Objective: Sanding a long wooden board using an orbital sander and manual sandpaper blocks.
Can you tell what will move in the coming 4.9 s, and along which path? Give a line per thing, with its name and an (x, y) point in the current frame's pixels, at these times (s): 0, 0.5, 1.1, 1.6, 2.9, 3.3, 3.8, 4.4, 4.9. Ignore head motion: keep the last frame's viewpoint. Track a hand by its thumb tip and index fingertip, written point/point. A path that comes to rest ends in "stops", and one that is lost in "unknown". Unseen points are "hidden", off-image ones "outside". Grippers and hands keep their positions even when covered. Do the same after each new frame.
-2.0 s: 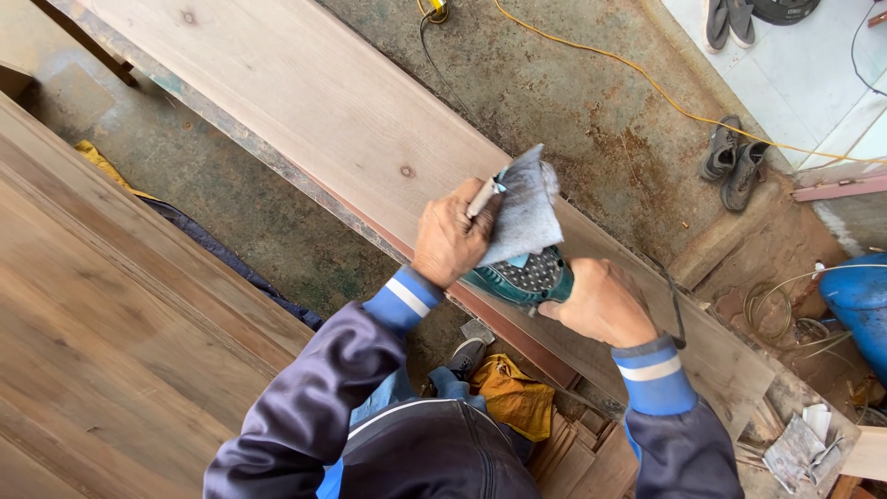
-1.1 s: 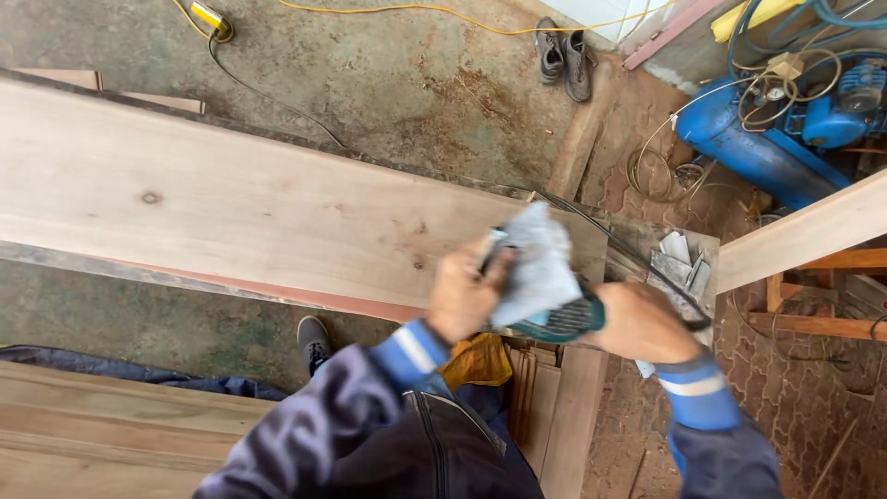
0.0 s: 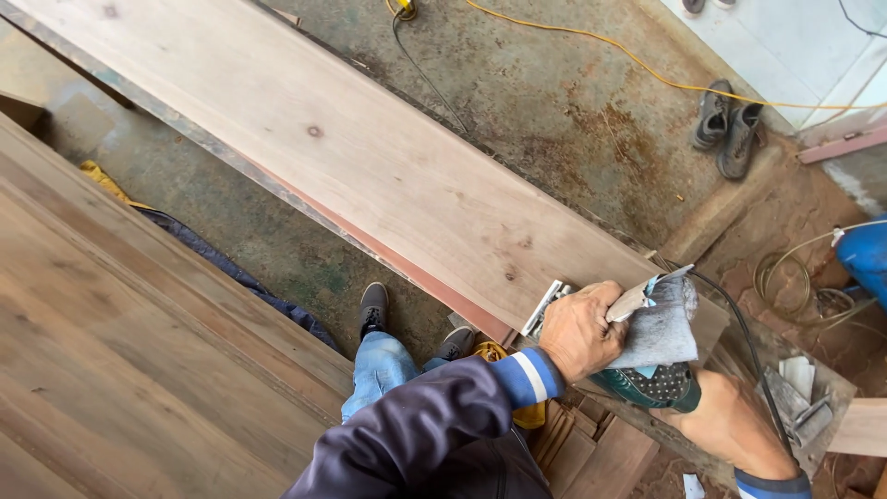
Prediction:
teal orbital sander: (644, 380) (570, 332) (511, 286) (463, 252) (635, 310) (731, 401) (666, 353) (550, 276) (454, 209)
folded blue-edged sandpaper: (638, 298) (544, 247) (475, 202) (418, 167) (584, 230) (744, 316) (666, 263) (518, 185) (410, 115)
white-backed sandpaper sheet: (660, 330) (571, 274) (504, 224) (452, 185) (625, 257) (764, 354) (687, 297) (547, 209) (442, 136)
left hand: (624, 318)/(617, 307) (540, 266)/(532, 261) (474, 219)/(467, 216) (426, 178)/(421, 176) (604, 237)/(588, 261) (727, 338)/(720, 322) (654, 283)/(644, 272) (516, 200)/(509, 200) (413, 121)/(407, 134)
right hand: (654, 408)/(670, 382) (586, 364)/(608, 333) (532, 325)/(554, 303) (485, 291)/(506, 271) (652, 340)/(668, 333) (733, 434)/(747, 405) (675, 387)/(691, 363) (569, 313)/(589, 285) (481, 255)/(503, 237)

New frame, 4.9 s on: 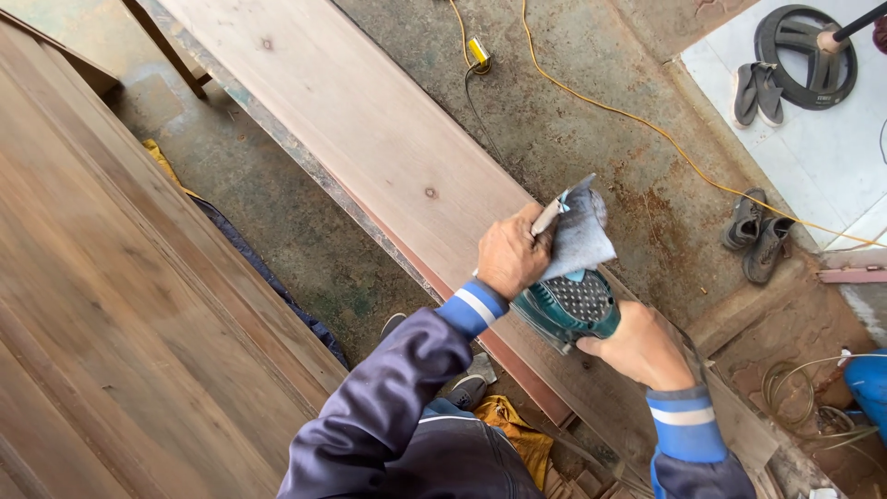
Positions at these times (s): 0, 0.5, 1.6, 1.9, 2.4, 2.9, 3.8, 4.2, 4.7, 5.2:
teal orbital sander: (568, 301) (517, 239) (678, 469) outside outside (642, 424) (462, 227) (387, 162) (348, 116) (363, 94)
folded blue-edged sandpaper: (553, 212) (495, 142) (691, 389) (785, 472) (759, 453) (643, 342) (349, 251) (367, 311) (338, 313) (369, 295)
white-backed sandpaper sheet: (579, 238) (522, 167) (701, 427) outside (763, 491) (663, 375) (385, 255) (395, 323) (370, 321) (411, 309)
left hand: (556, 220)/(543, 227) (498, 150)/(486, 162) (664, 406)/(661, 396) (755, 488)/(751, 464) (728, 468)/(726, 449) (627, 361)/(623, 349) (354, 253)/(358, 259) (377, 310)/(371, 320) (349, 314)/(344, 324) (394, 302)/(404, 305)
right hand: (582, 346)/(600, 331) (531, 287)/(552, 267) outside/(701, 487) outside outside (647, 455)/(664, 438) (498, 279)/(514, 259) (425, 207)/(447, 189) (388, 163)/(404, 146) (393, 144)/(428, 117)

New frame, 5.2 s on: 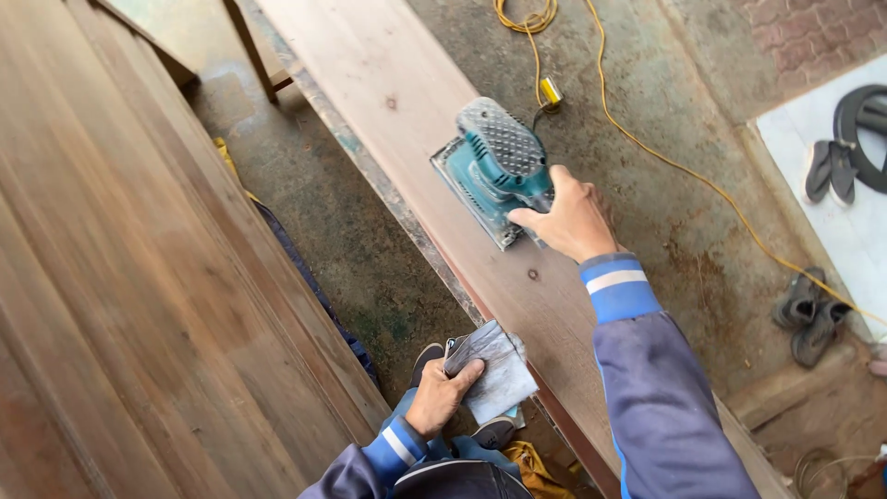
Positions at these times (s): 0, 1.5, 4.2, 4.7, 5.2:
teal orbital sander: (496, 166) (455, 171) stops
folded blue-edged sandpaper: (455, 352) (618, 452) hidden hidden (521, 304)
white-backed sandpaper sheet: (496, 374) outside outside outside outside
left hand: (481, 365)/(488, 368) (600, 449)/(599, 459) unknown
right hand: (514, 216)/(552, 193) outside outside outside outside

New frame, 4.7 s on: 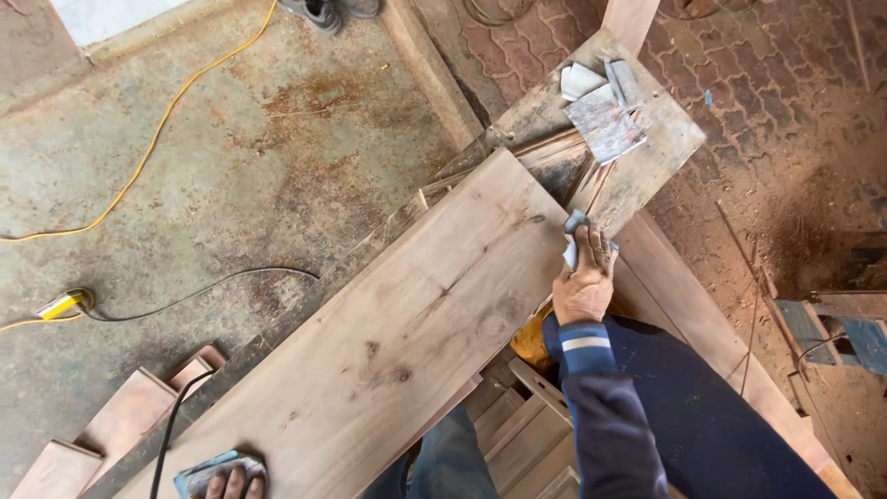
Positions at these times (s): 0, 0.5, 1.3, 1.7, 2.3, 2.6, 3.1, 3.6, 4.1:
folded blue-edged sandpaper: hidden (237, 485) (238, 460) (236, 457) (240, 450) (237, 453) (227, 464) (456, 231) (280, 428)
white-backed sandpaper sheet: (585, 243) (564, 249) (330, 353) (278, 365) (296, 378) (421, 248) (471, 203) (561, 225) (405, 378)
right hand: (558, 272)/(573, 242) (507, 276)/(518, 244) (375, 369)/(339, 343) (313, 375)/(292, 349) (320, 380)/(301, 362) (388, 308)/(388, 276) (451, 264)/(438, 232) (561, 241)/(563, 215) (419, 397)/(414, 371)

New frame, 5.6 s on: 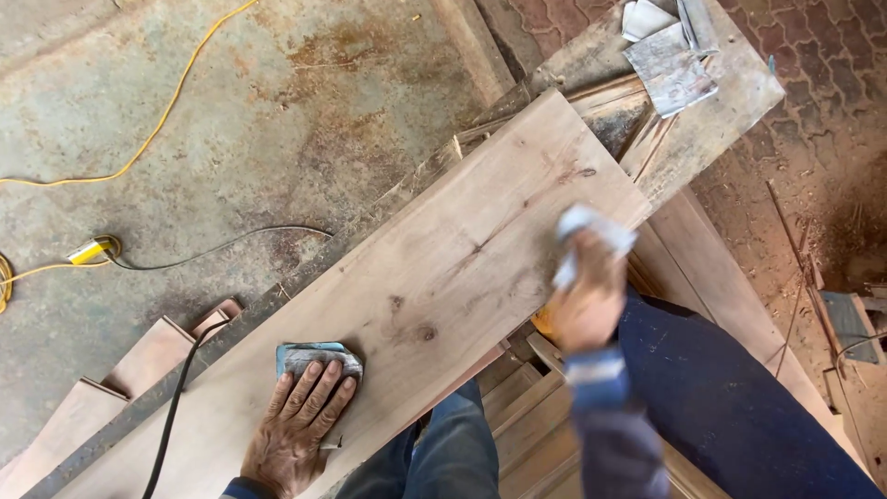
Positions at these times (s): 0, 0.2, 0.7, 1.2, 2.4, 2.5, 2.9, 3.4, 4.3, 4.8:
folded blue-edged sandpaper: (319, 370) (322, 370) (324, 368) (326, 369) (326, 374) (326, 370) (316, 371) (315, 361) (332, 362) (365, 358)
white-backed sandpaper sheet: (592, 240) (602, 232) (541, 267) (460, 306) (558, 132) (540, 148) (590, 199) (589, 227) (536, 303) (477, 311)
left hand: (339, 447)/(356, 376) (343, 440)/(355, 380) (342, 439)/(356, 379) (336, 426)/(354, 378) (336, 431)/(351, 383) (339, 429)/(353, 381) (331, 437)/(349, 378) (330, 442)/(347, 373) (364, 430)/(375, 372) (371, 417)/(392, 374)
right hand: (577, 263)/(589, 227) (564, 272)/(582, 232) (528, 303)/(529, 273) (483, 324)/(475, 287) (519, 185)/(510, 150) (505, 201)/(503, 161) (549, 245)/(551, 209) (549, 273)/(555, 235) (519, 333)/(520, 301) (466, 362)/(451, 325)

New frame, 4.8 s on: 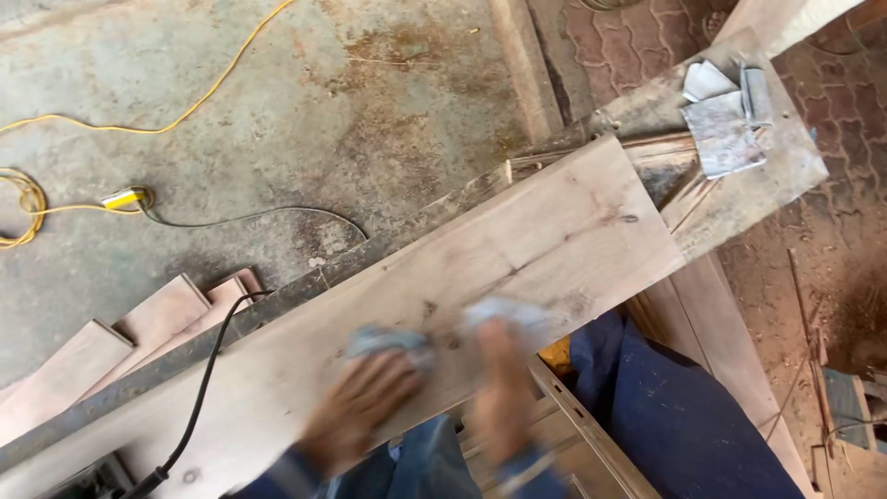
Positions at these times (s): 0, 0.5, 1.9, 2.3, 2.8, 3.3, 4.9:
folded blue-edged sandpaper: (389, 352) (232, 408) (224, 400) (205, 395) (209, 389) (206, 390) (207, 406)
white-backed sandpaper sheet: (506, 323) (502, 230) (433, 232) (445, 207) (475, 206) (569, 135) (286, 395)
left hand: (387, 410)/(415, 372) (239, 465)/(252, 420) (224, 452)/(243, 410) (211, 444)/(225, 408) (215, 444)/(226, 400) (207, 439)/(228, 401) (223, 479)/(233, 420)
right hand: (487, 371)/(480, 333) (467, 285)/(467, 248) (398, 261)/(392, 250) (438, 243)/(430, 218) (461, 231)/(465, 194) (540, 165)/(542, 142) (281, 438)/(268, 399)

